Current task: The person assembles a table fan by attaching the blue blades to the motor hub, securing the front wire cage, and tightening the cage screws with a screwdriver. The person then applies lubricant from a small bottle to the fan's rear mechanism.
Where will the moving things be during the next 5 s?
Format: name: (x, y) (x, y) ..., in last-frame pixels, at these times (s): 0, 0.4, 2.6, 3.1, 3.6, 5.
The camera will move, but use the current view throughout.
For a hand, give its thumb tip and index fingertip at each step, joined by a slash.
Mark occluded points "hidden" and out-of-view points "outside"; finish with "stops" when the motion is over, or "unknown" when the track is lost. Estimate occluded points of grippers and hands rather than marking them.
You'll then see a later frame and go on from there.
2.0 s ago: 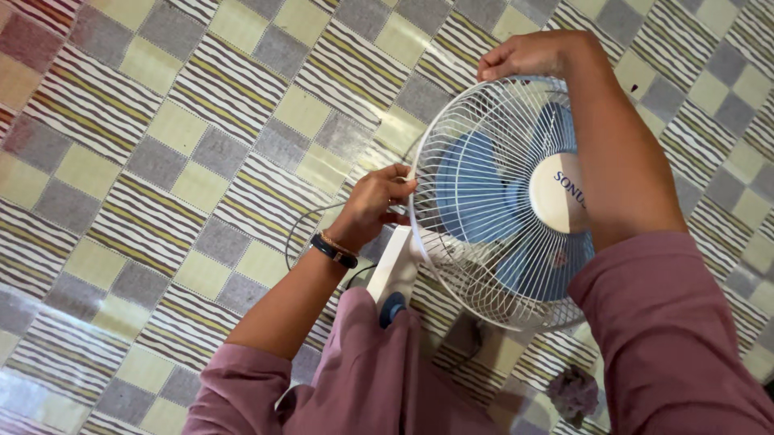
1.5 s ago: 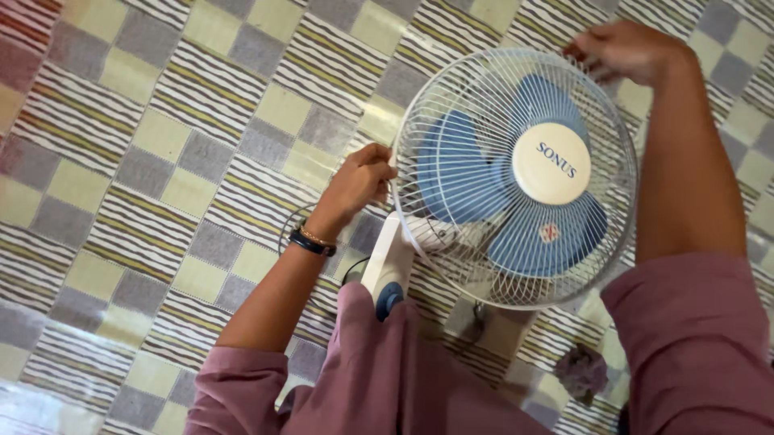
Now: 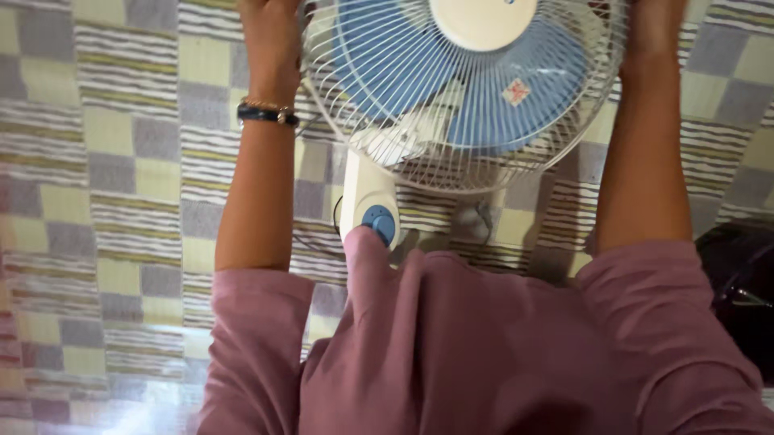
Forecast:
white table fan with blue blades: (453, 66) (466, 59) (488, 103) (544, 44) stops
orange screwdriver bit holder: hidden hidden hidden hidden (637, 263) (610, 211)

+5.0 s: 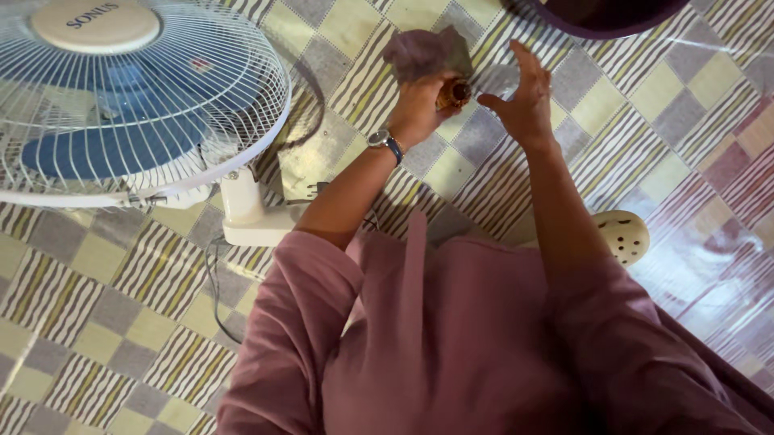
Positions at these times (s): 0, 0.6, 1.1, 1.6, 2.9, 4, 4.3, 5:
white table fan with blue blades: (139, 121) (139, 121) (139, 121) (139, 121) (102, 71) (127, 73) stops
red and black screwdriver: (460, 91) (495, 54) (286, 86) hidden (75, 34) (90, 59) (83, 58) (101, 46)
left hand: (460, 111)/(457, 78) (440, 92)/(436, 67) (219, 161)/(200, 164) (244, 87)/(119, 108) (234, 39)/(128, 64) (239, 32)/(145, 45) stops
right hand: (482, 96)/(507, 50) (509, 37)/(514, 27) (275, 80)/(256, 66) unknown

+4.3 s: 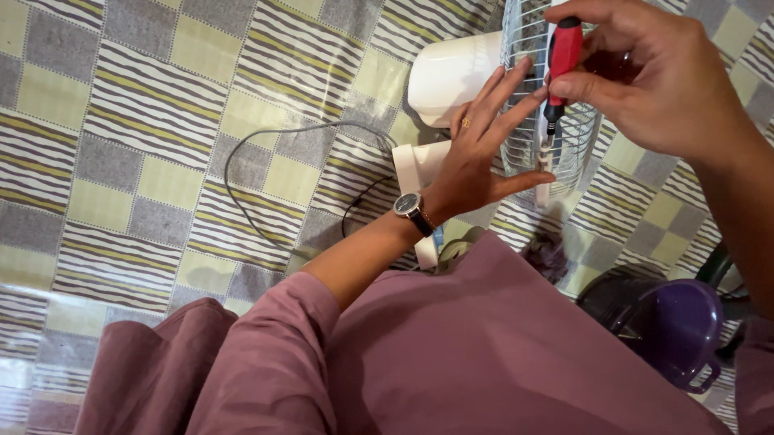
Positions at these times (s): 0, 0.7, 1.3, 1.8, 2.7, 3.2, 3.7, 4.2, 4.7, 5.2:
red and black screwdriver: (561, 73) (558, 74) (558, 74) (548, 73) (545, 71) (548, 69) (544, 72) (538, 79) (544, 77) (544, 78)
left hand: (553, 185)/(540, 96) (549, 182)/(533, 92) (546, 178)/(530, 82) (545, 177)/(527, 80) (541, 166)/(525, 84) stops
right hand: (558, 80)/(553, 15) (549, 92)/(563, 35) (562, 60)/(569, 24) (532, 63)/(545, 24) (545, 43)/(533, 15) (549, 40)/(542, 17) (542, 44)/(538, 17) (531, 62)/(530, 26) (525, 62)/(529, 28) (531, 66)/(528, 32)

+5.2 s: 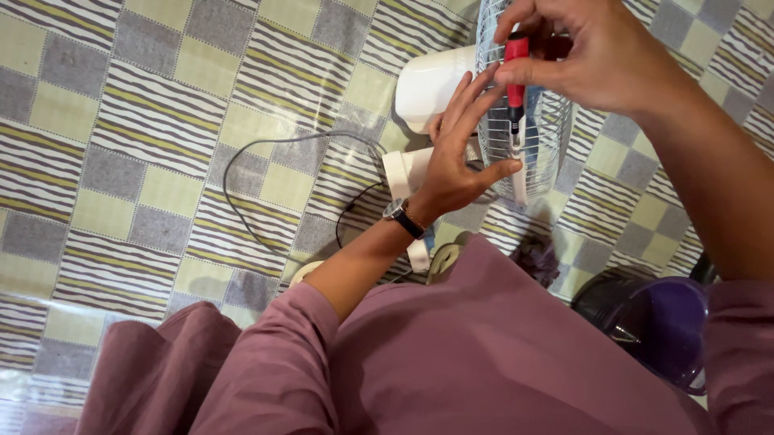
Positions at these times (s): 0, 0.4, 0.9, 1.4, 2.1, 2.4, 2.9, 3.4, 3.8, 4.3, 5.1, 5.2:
right hand: (503, 71)/(499, 42) (510, 60)/(501, 37) (507, 69)/(515, 44) (520, 51)/(510, 32) (515, 65)/(518, 39) (521, 60)/(512, 37) (510, 65)/(500, 37) (512, 58)/(497, 38) (504, 59)/(496, 37) (506, 67)/(501, 41) (507, 58)/(487, 35) (514, 51)/(491, 33)

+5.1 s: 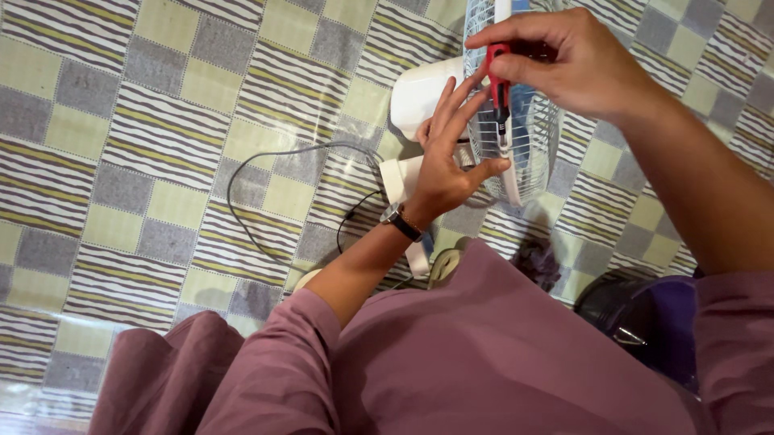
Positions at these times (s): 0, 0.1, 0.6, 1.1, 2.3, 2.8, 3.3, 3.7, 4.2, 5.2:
right hand: (495, 64)/(475, 43) (501, 58)/(479, 41) (490, 70)/(476, 47) (488, 71)/(508, 50) (500, 58)/(491, 39) (496, 70)/(480, 44) (485, 80)/(493, 56) (488, 73)/(478, 45) (480, 75)/(499, 59) (505, 50)/(486, 40)

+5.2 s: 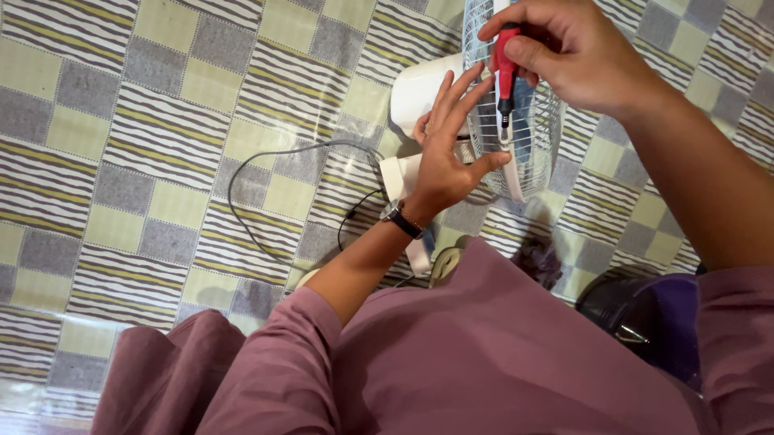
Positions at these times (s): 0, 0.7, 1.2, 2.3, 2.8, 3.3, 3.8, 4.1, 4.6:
right hand: (504, 46)/(485, 36) (486, 68)/(491, 48) (491, 58)/(481, 36) (499, 59)/(482, 40) (489, 62)/(475, 38) (489, 68)/(494, 48) (492, 54)/(474, 31) (488, 64)/(496, 48) (484, 62)/(475, 43)

